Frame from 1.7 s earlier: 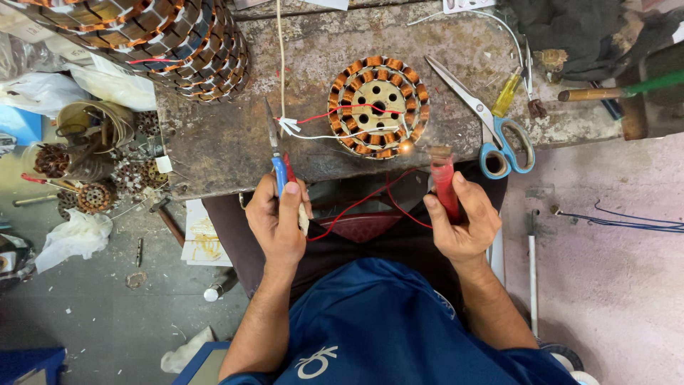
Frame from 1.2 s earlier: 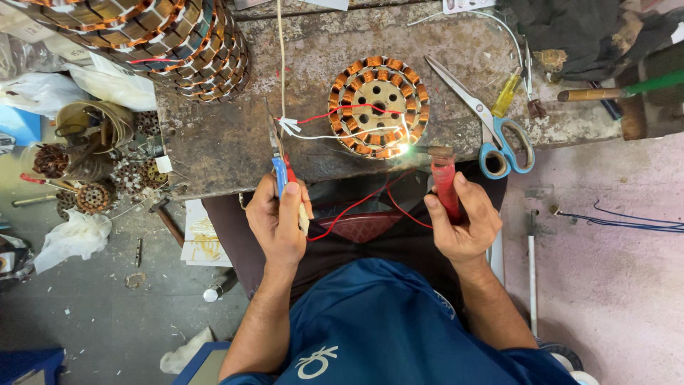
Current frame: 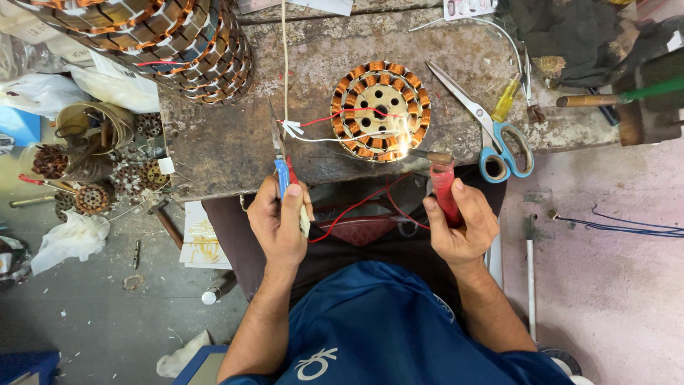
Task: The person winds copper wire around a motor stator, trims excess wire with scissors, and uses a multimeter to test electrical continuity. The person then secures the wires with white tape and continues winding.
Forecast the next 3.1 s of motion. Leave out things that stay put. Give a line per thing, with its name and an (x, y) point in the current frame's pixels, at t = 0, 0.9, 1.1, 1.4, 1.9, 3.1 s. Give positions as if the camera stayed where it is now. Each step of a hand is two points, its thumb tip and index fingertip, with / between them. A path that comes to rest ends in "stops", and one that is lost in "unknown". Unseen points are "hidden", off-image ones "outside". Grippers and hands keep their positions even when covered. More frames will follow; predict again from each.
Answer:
pliers with blue and red handles: (282, 163) (278, 159) (275, 161) (266, 181) (358, 239) (387, 220)
red-handled soldering tool: (444, 186) (463, 187) (462, 189) (465, 200) (398, 235) (410, 226)
left hand: (293, 185)/(300, 199) (288, 183)/(300, 194) (282, 185)/(299, 179) (279, 208)/(298, 205) (368, 270)/(356, 268) (400, 242)/(395, 244)
right hand: (426, 198)/(458, 180) (441, 199)/(482, 180) (440, 201)/(480, 183) (441, 212)/(487, 192) (393, 239)/(412, 226) (406, 241)/(419, 210)

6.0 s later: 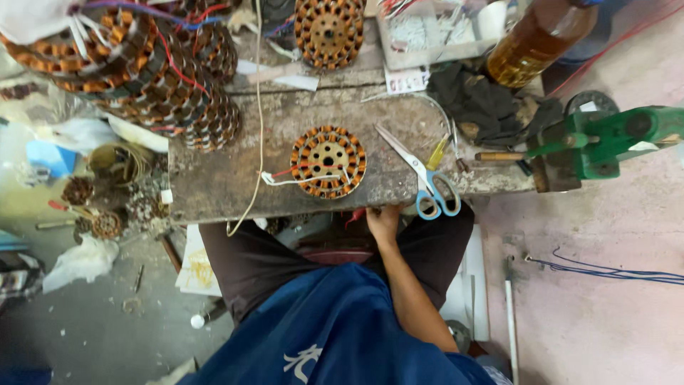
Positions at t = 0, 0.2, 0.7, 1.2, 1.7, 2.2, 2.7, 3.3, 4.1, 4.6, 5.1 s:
right hand: (366, 197)/(378, 189) (360, 214)/(373, 206) (367, 218)/(384, 179) (329, 203)/(375, 139) (325, 206)/(366, 153) (345, 199)/(369, 159) (344, 199)/(349, 180) (328, 164)/(332, 147) (298, 136)/(307, 135) (306, 114)/(317, 116) (303, 114)/(311, 112)

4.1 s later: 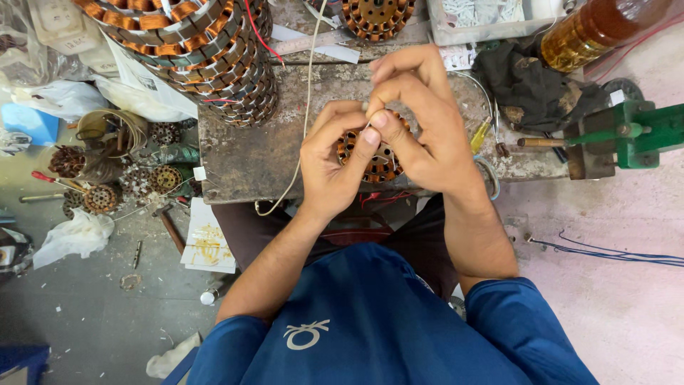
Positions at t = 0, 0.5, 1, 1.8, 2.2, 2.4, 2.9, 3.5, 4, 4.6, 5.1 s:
copper-wound motor stator with red and white leads: (376, 150) (376, 150) (376, 150) (376, 150) (376, 144) (377, 146) (388, 141) (386, 138) (382, 146) stops
left hand: (377, 132)/(375, 120) (388, 152)/(387, 134) (384, 122)/(379, 110) (357, 130)/(353, 124) (361, 190)/(330, 143) (366, 190)/(331, 142) (370, 181)/(347, 127) (367, 179)/(346, 127) (369, 187)/(343, 140) (356, 182)/(339, 137) (357, 138)/(366, 114)
right hand: (374, 115)/(379, 115) (380, 92)/(387, 95) (377, 92)/(383, 91) (402, 92)/(408, 82) (399, 171)/(416, 124) (384, 188)/(412, 122) (382, 185)/(429, 127) (381, 181)/(426, 125) (385, 190)/(418, 129) (386, 191)/(421, 129) (398, 158)/(400, 148)

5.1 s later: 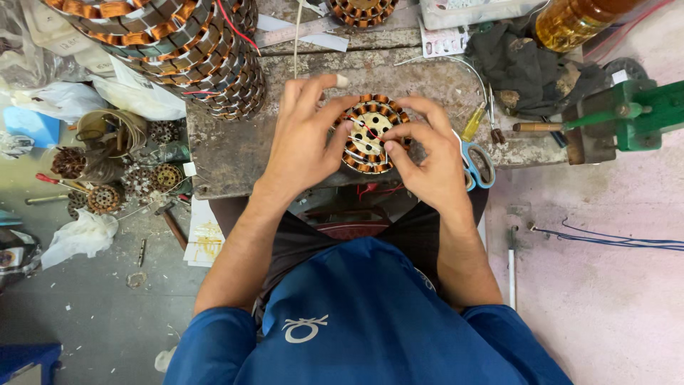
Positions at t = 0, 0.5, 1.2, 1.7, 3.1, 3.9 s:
left hand: (345, 127)/(352, 101) (347, 129)/(348, 118) (362, 131)/(362, 127) (363, 131)/(362, 126) (372, 142)/(373, 137) (377, 144)/(379, 138)

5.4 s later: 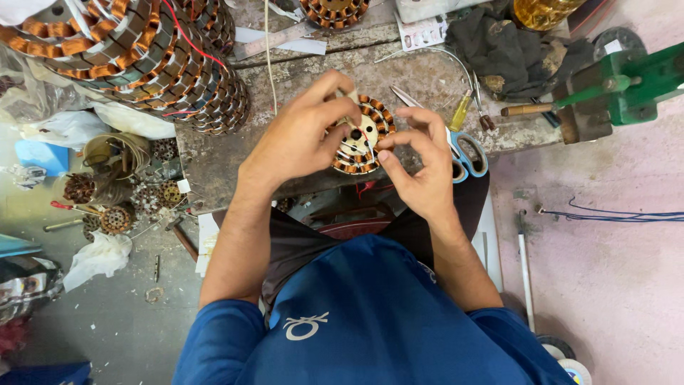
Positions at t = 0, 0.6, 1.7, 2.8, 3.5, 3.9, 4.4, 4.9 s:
left hand: (345, 135)/(353, 127) (308, 139)/(324, 117) (310, 124)/(326, 100) (346, 155)/(348, 148) (349, 154)/(351, 146) (355, 152)/(352, 147) (351, 151)/(348, 144) (356, 156)/(354, 152)
right hand: (383, 155)/(386, 144) (345, 152)/(346, 132) (354, 144)/(358, 136) (368, 158)/(368, 150) (368, 158)/(368, 149) (369, 157)/(370, 150) (368, 156)/(370, 149) (380, 150)/(384, 142)

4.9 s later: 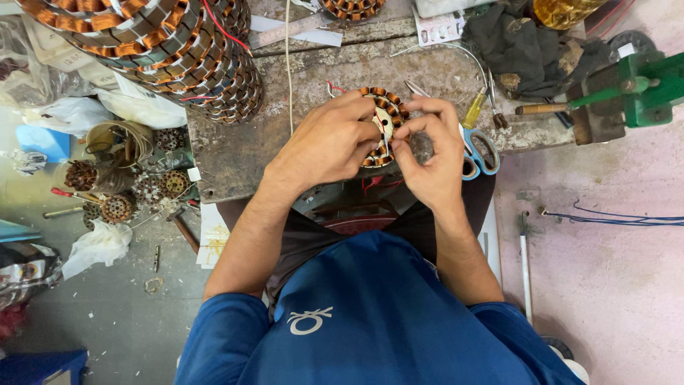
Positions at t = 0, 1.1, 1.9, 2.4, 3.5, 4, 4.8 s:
left hand: (372, 147)/(370, 143) (354, 155)/(352, 148) (352, 157)/(355, 149) (353, 163)/(354, 155) (378, 144)/(381, 139) (383, 135)/(365, 142) (397, 180)/(400, 168)
right hand: (395, 142)/(400, 135) (370, 162)/(378, 155) (371, 160)/(375, 157) (371, 160)/(375, 158) (398, 119)/(407, 90) (395, 108)/(407, 96) (399, 180)/(410, 174)

